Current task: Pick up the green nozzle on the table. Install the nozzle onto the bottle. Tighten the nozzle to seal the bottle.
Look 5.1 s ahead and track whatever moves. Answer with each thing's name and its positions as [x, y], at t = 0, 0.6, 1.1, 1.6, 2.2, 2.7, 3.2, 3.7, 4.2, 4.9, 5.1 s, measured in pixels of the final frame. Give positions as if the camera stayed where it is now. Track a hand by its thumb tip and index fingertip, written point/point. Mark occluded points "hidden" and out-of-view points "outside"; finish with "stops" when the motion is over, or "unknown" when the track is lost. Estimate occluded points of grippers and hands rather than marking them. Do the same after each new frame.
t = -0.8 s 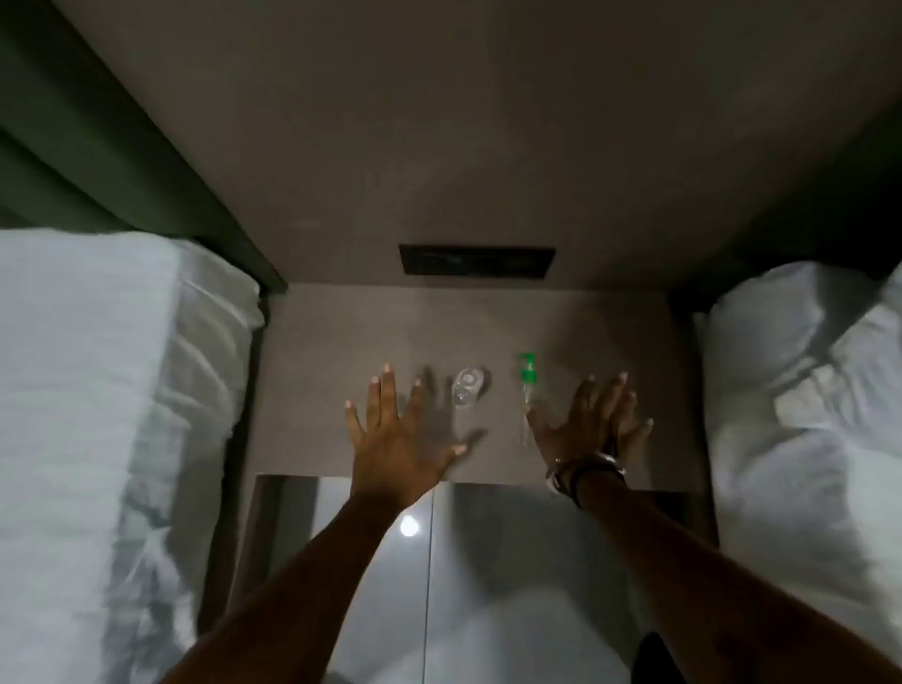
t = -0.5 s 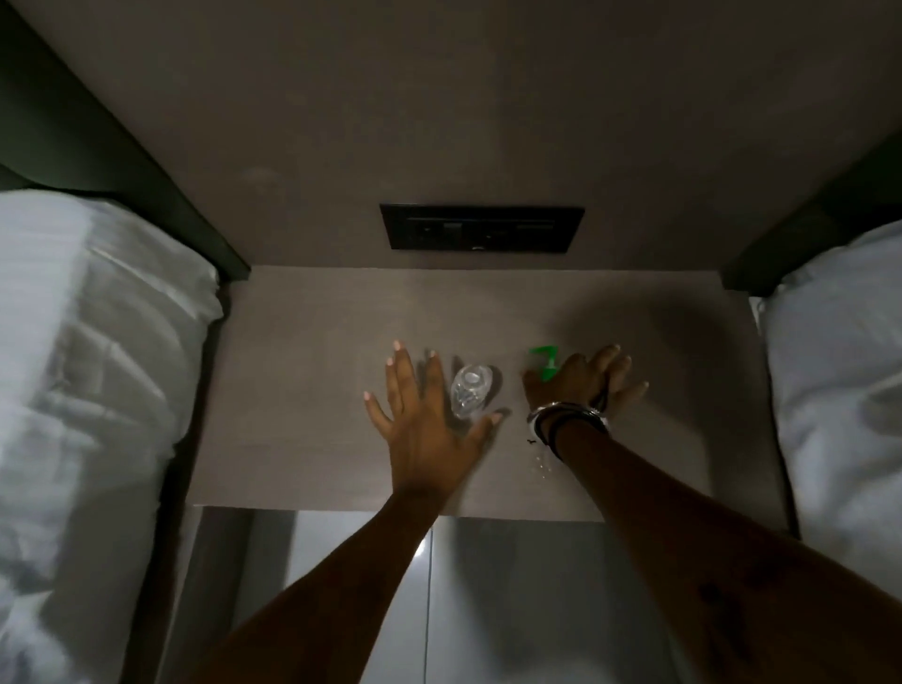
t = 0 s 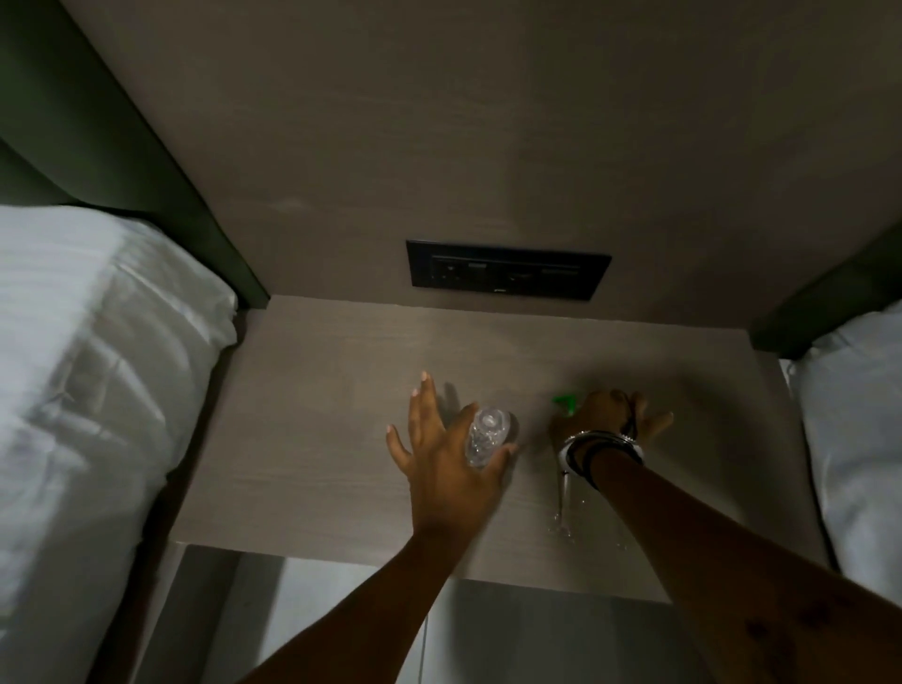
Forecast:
green pump nozzle with clear tube: [568, 409] [588, 303] [542, 347] [551, 325] [489, 426] [490, 417] [492, 411] [495, 415] [494, 416] [496, 408] [500, 404]
left hand: [520, 441]/[484, 405] [519, 447]/[483, 406] [513, 447]/[485, 407] [514, 449]/[486, 410] [510, 447]/[489, 415] [493, 449]/[489, 430] [492, 445]/[484, 410] [497, 443]/[486, 405] [506, 447]/[486, 405] [508, 444]/[491, 399] [499, 429]/[491, 399]
right hand: [564, 420]/[586, 430] [587, 298]/[578, 304] [534, 356]/[548, 348] [550, 326]/[561, 321] [491, 440]/[498, 408] [476, 456]/[503, 399] [463, 456]/[492, 391] [466, 447]/[480, 399] [471, 441]/[486, 394] [482, 427]/[487, 404] [484, 412]/[493, 412]

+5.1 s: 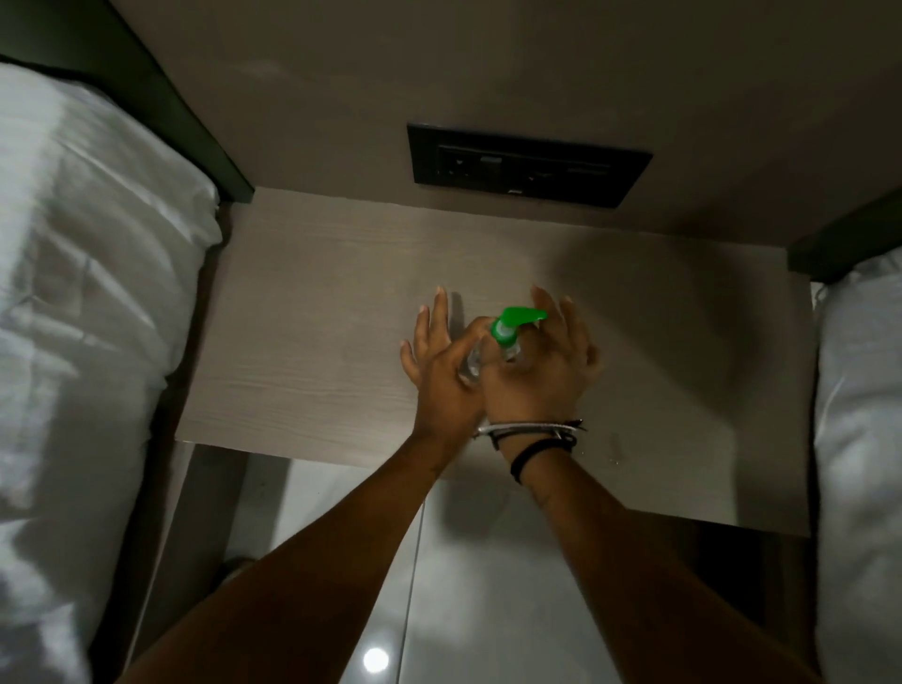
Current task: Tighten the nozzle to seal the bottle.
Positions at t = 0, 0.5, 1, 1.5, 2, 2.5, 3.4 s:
small clear plastic bottle: [482, 355] [493, 345] [490, 339] [497, 337] [504, 332] [499, 331] [497, 326]
left hand: [505, 351]/[499, 317] [519, 359]/[506, 311] [517, 355]/[501, 303] [504, 343]/[498, 299] [507, 343]/[491, 296] [505, 341]/[507, 311] [499, 357]/[486, 278]
right hand: [489, 332]/[500, 332] [491, 337]/[512, 304] [501, 335]/[501, 303] [459, 338]/[510, 288] [467, 328]/[499, 306] [481, 325]/[526, 288] [461, 347]/[544, 275]

